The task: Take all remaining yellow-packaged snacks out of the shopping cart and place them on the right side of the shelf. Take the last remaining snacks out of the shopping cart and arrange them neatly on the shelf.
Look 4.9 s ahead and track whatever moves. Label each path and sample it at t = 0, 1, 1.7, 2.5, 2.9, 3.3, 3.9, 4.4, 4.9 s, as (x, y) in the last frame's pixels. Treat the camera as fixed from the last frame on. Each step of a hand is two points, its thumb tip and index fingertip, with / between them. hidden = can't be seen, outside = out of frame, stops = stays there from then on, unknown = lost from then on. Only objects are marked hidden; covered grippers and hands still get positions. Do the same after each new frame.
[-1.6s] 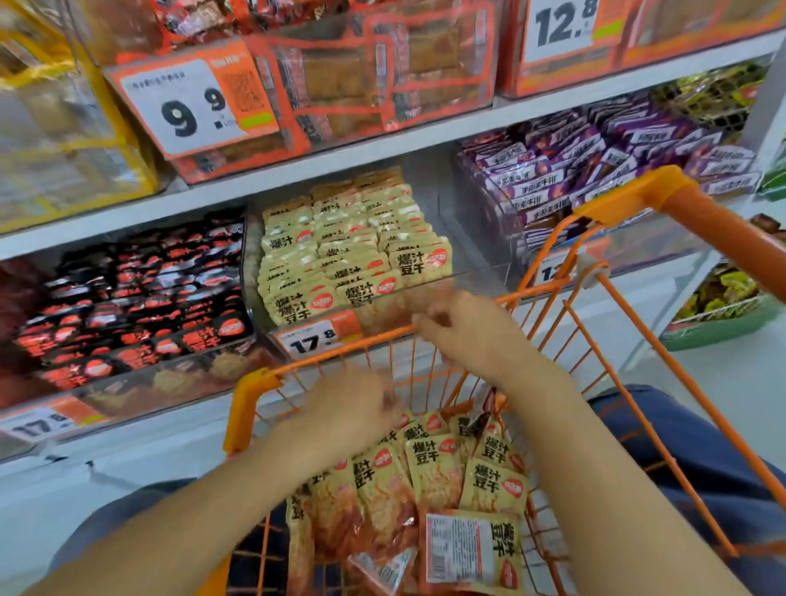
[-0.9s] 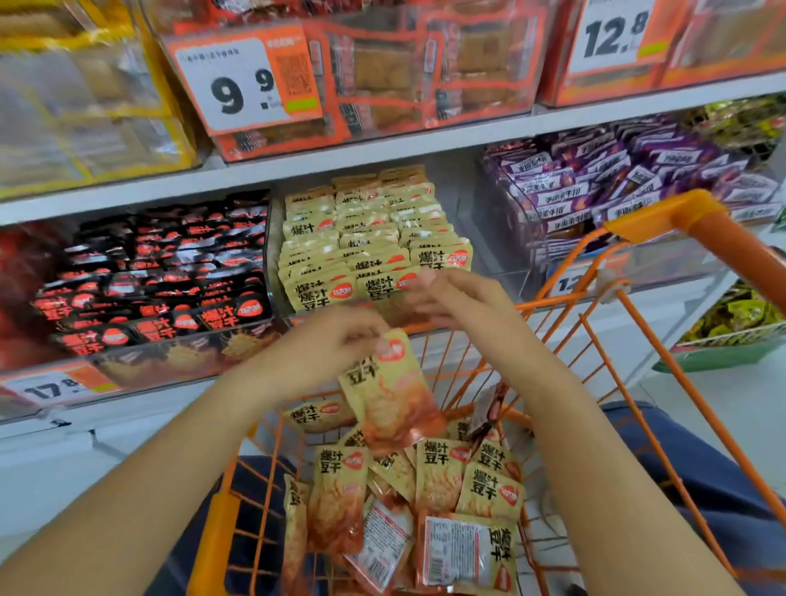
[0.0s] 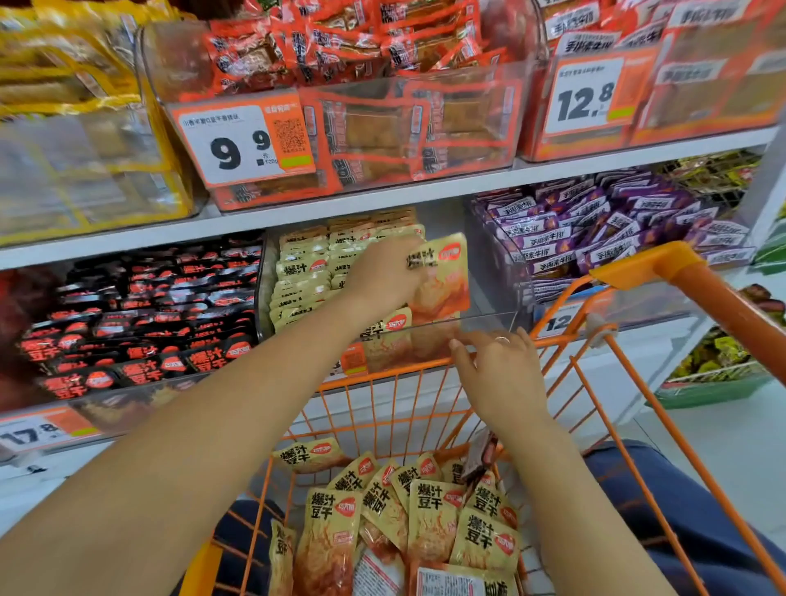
yellow snack packet: (438, 278) (428, 325) (428, 325) (428, 325) hidden hidden hidden hidden hidden
yellow snack packet: (309, 455) (309, 455) (341, 436) (422, 262) (432, 321) (433, 326) stops
left hand: (435, 265)/(422, 245) (276, 444)/(289, 427) (260, 405)/(276, 390) (405, 252)/(398, 236) (424, 300)/(419, 284) (427, 312)/(427, 293) (381, 320)/(388, 290) (414, 315)/(414, 275) (382, 291)/(375, 264)
right hand: (458, 341)/(463, 349) (345, 464)/(342, 428) (370, 375)/(365, 388) (472, 342)/(480, 332) (470, 338)/(479, 310) (471, 319)/(474, 303) (422, 251)/(438, 273) (452, 239)/(456, 267) (446, 230)/(429, 263)

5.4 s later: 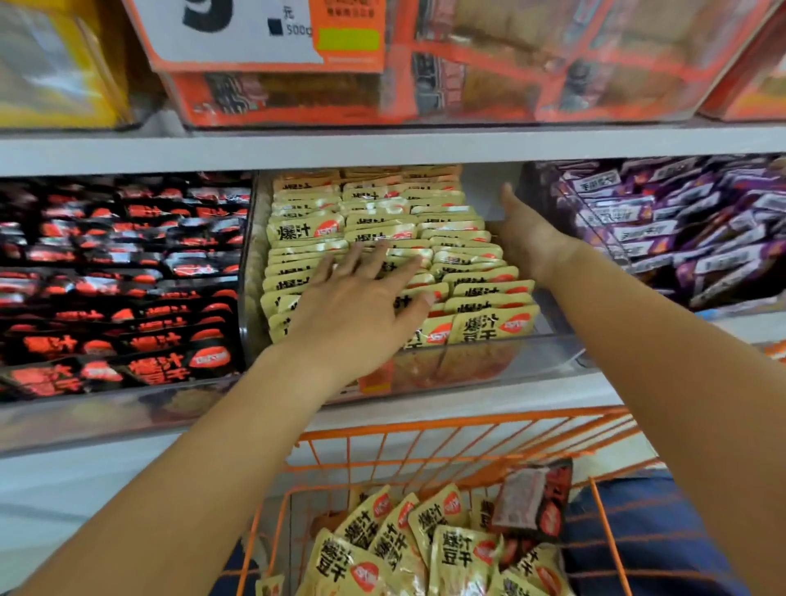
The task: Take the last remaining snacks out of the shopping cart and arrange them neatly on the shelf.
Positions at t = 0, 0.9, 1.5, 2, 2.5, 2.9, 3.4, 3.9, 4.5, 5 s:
black and red snack packet: (532, 499) (529, 513) (462, 582) outside outside outside outside outside hidden hidden
left hand: (433, 290)/(424, 247) (403, 514)/(393, 509) (417, 449)/(435, 496) outside outside outside outside (159, 521)/(204, 479) (381, 532)/(370, 537) (395, 515)/(400, 460)
right hand: (495, 185)/(455, 235) (578, 512)/(540, 485) (470, 495)/(476, 514) (140, 346)/(166, 341) (112, 347)/(179, 322) (107, 346)/(174, 316) (98, 346)/(173, 316) (338, 473)/(370, 474) (537, 512)/(517, 499) (466, 465)/(511, 506)

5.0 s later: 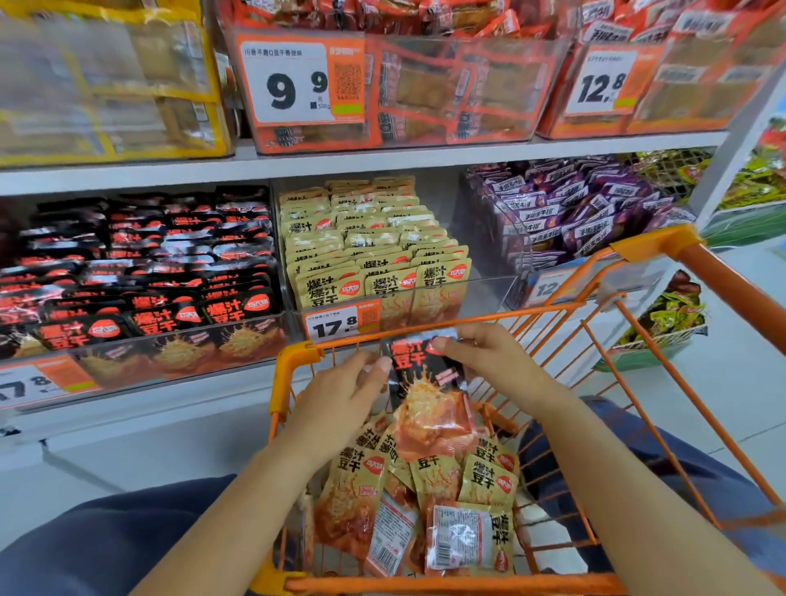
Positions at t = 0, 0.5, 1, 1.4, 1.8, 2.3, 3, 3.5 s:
black and red snack packet: (430, 396) (424, 387) (41, 342) outside (30, 312) (7, 321) (7, 321) hidden
yellow snack packet: (350, 498) (350, 498) (350, 498) (350, 498) (350, 498) (350, 498) (351, 488) (429, 374)
left hand: (390, 360)/(390, 354) (379, 335)/(386, 326) (45, 323)/(29, 330) outside (37, 305)/(43, 283) (115, 281)/(143, 280) (352, 375)/(356, 381) (421, 352)/(404, 316)
right hand: (429, 339)/(458, 363) (426, 325)/(440, 357) (226, 310)/(231, 290) (187, 291)/(229, 254) (202, 297)/(233, 262) (267, 298)/(263, 279) (372, 466)/(386, 463) (424, 337)/(426, 335)

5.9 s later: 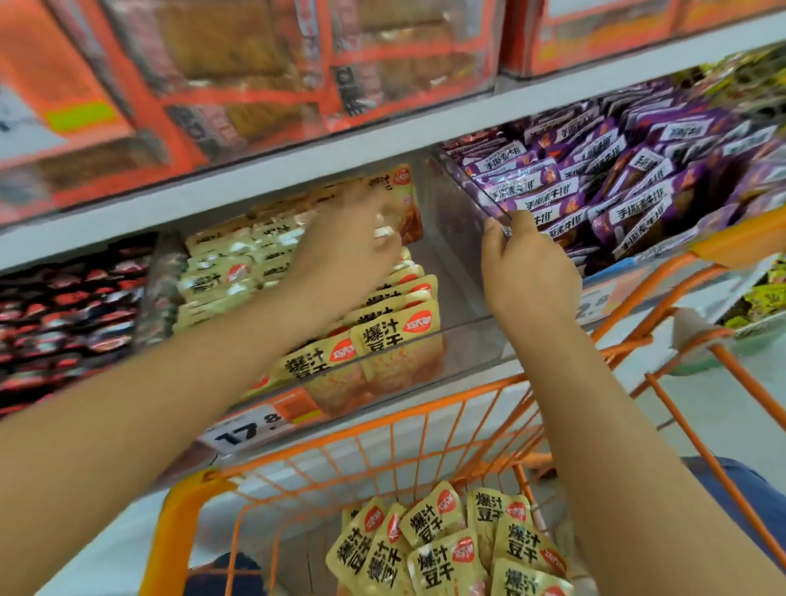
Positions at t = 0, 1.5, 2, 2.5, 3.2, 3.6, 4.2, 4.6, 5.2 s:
yellow snack packet with white label: hidden (415, 523) (350, 516) (376, 442) hidden hidden (401, 204) (395, 199) (395, 199)
yellow snack packet: (448, 566) (448, 566) (448, 566) (448, 566) (448, 566) (448, 566) (448, 566) (448, 566) outside
left hand: (392, 232)/(399, 208) (345, 571)/(364, 517) (307, 548)/(311, 499) (344, 421)/(336, 405) unknown
right hand: (495, 217)/(512, 212) (410, 475)/(404, 481) (359, 511)/(357, 511) (398, 376)/(400, 396) (468, 263)/(467, 223) (473, 255)/(465, 231) (479, 253)/(465, 243) (405, 328)/(402, 319) (436, 589)/(432, 546)

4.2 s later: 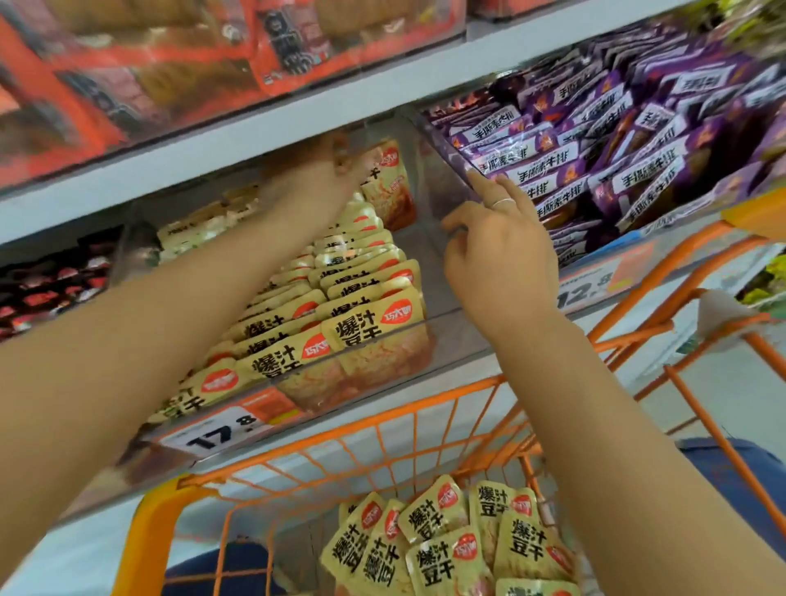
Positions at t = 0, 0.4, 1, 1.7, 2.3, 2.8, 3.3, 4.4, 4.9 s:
yellow snack packet: (450, 565) (450, 565) outside (359, 578) (373, 281) (376, 218) (378, 172) (392, 195) (392, 195)
left hand: (378, 170)/(359, 158) outside/(341, 574) (315, 589)/(304, 558) (216, 575)/(268, 538) (317, 259)/(313, 255) unknown
right hand: (465, 232)/(452, 222) (366, 325)/(368, 312) (429, 589)/(427, 543) (315, 541)/(353, 521) (457, 233)/(496, 183) (478, 246)/(495, 183) (473, 238)/(491, 180) (334, 407)/(368, 405) outside/(501, 555)

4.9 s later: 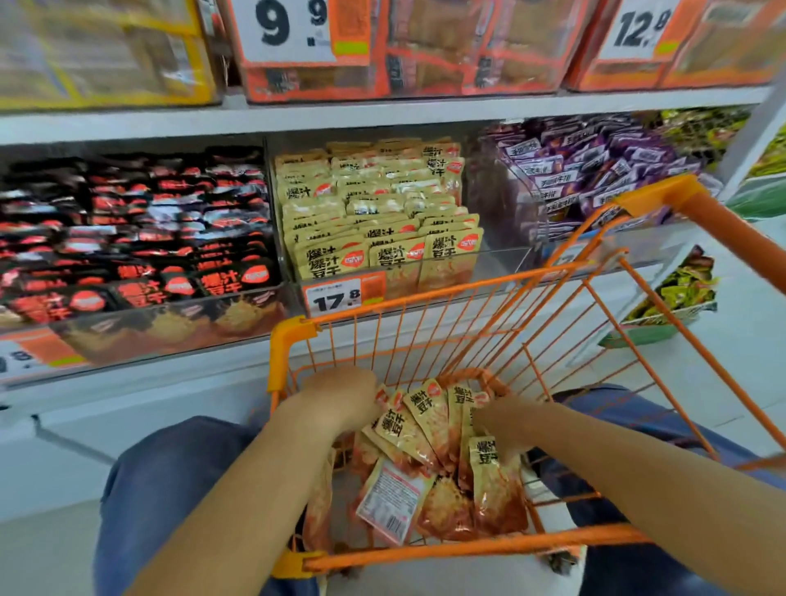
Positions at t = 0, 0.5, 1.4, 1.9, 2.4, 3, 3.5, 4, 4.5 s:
yellow snack packet: (496, 484) (443, 402) (448, 213) (451, 196) (454, 188) (454, 178) (447, 179) stops
yellow snack packet: (484, 438) (484, 438) (484, 438) (484, 438) (484, 438) (484, 438) (484, 438) (487, 451) (455, 417)
left hand: (384, 399)/(362, 404) (399, 336)/(395, 343) (418, 200)/(404, 205) unknown
right hand: (496, 461)/(485, 428) (436, 362)/(441, 370) (500, 224)/(524, 184) (508, 223)/(507, 216) (498, 242)/(504, 239) (496, 240)/(500, 239) (500, 228)/(497, 218) (487, 430)/(477, 395) (435, 370)/(445, 376)

